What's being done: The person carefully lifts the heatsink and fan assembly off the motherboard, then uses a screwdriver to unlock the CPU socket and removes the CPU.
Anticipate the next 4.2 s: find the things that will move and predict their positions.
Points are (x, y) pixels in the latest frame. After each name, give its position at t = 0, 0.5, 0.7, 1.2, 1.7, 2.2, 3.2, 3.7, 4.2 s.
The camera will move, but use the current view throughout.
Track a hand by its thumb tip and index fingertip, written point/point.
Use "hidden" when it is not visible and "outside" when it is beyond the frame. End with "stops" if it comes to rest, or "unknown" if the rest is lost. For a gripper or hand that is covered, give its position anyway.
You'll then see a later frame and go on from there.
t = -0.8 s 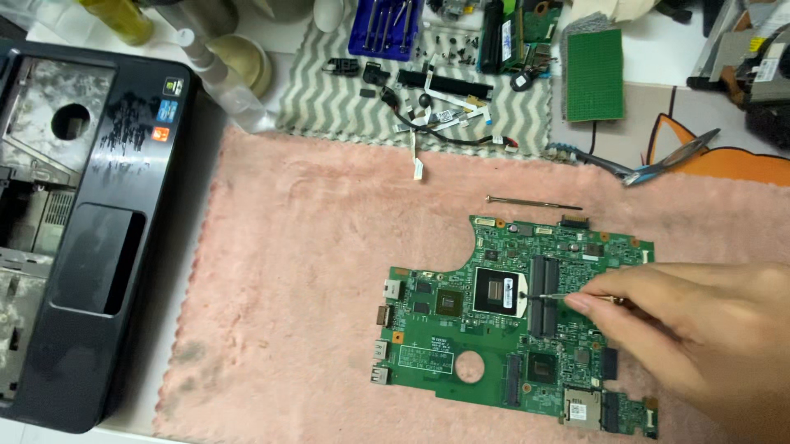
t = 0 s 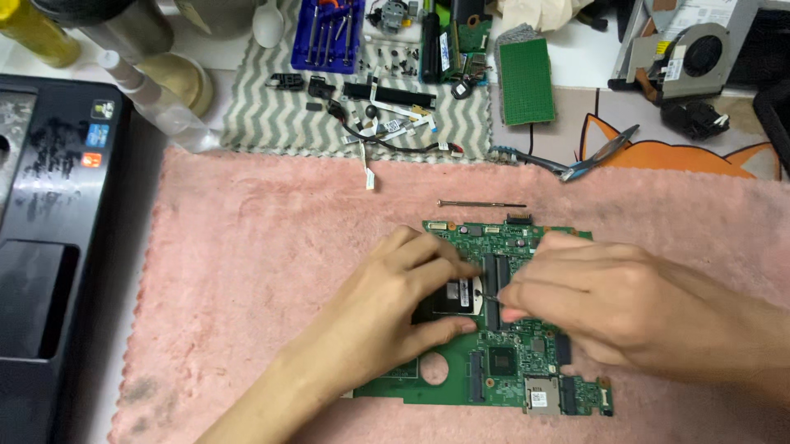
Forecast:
thin metal precision screwdriver: (528, 301) hidden hidden hidden (526, 283) (530, 279) (521, 298) (527, 294) (527, 295)
left hand: (477, 340)/(480, 280) (517, 315)/(521, 301) (515, 303)/(513, 306) (511, 302)/(468, 305) (455, 335)/(456, 273) (451, 328)/(453, 280) (458, 329)/(461, 281) stops
right hand: (529, 316)/(515, 303) (515, 310)/(555, 312) (506, 316)/(552, 316) (513, 305)/(536, 322) (494, 313)/(517, 308) (519, 288)/(516, 284) (495, 306)/(504, 302) (497, 298)/(510, 304) (496, 298)/(505, 301)

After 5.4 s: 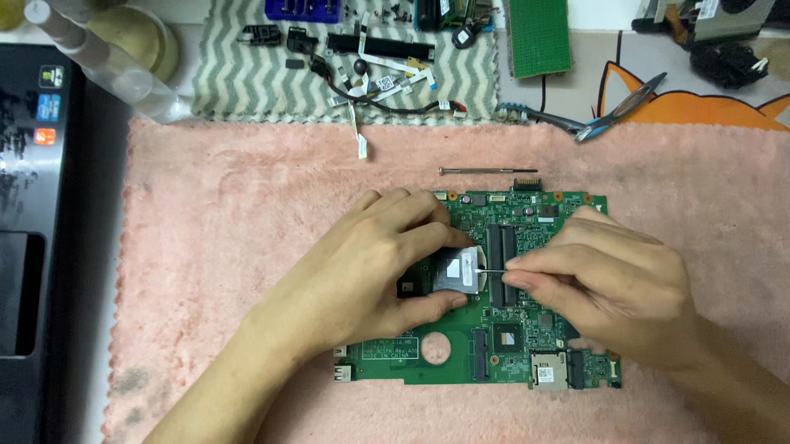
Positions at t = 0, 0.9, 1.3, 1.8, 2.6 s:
thin metal precision screwdriver: (533, 271) (492, 137) (464, 137) stops
square CPU chip: (456, 269) (454, 248) (410, 142) (402, 145) (464, 73)
left hand: (465, 309)/(469, 252) (461, 305)/(456, 239) (422, 200)/(428, 148) (375, 153)/(414, 155) (267, 101)/(315, 77)
right hand: (506, 281)/(517, 272) (491, 148)/(483, 134) (471, 140)/(457, 124) (414, 199)/(448, 166) (505, 97)/(509, 84)

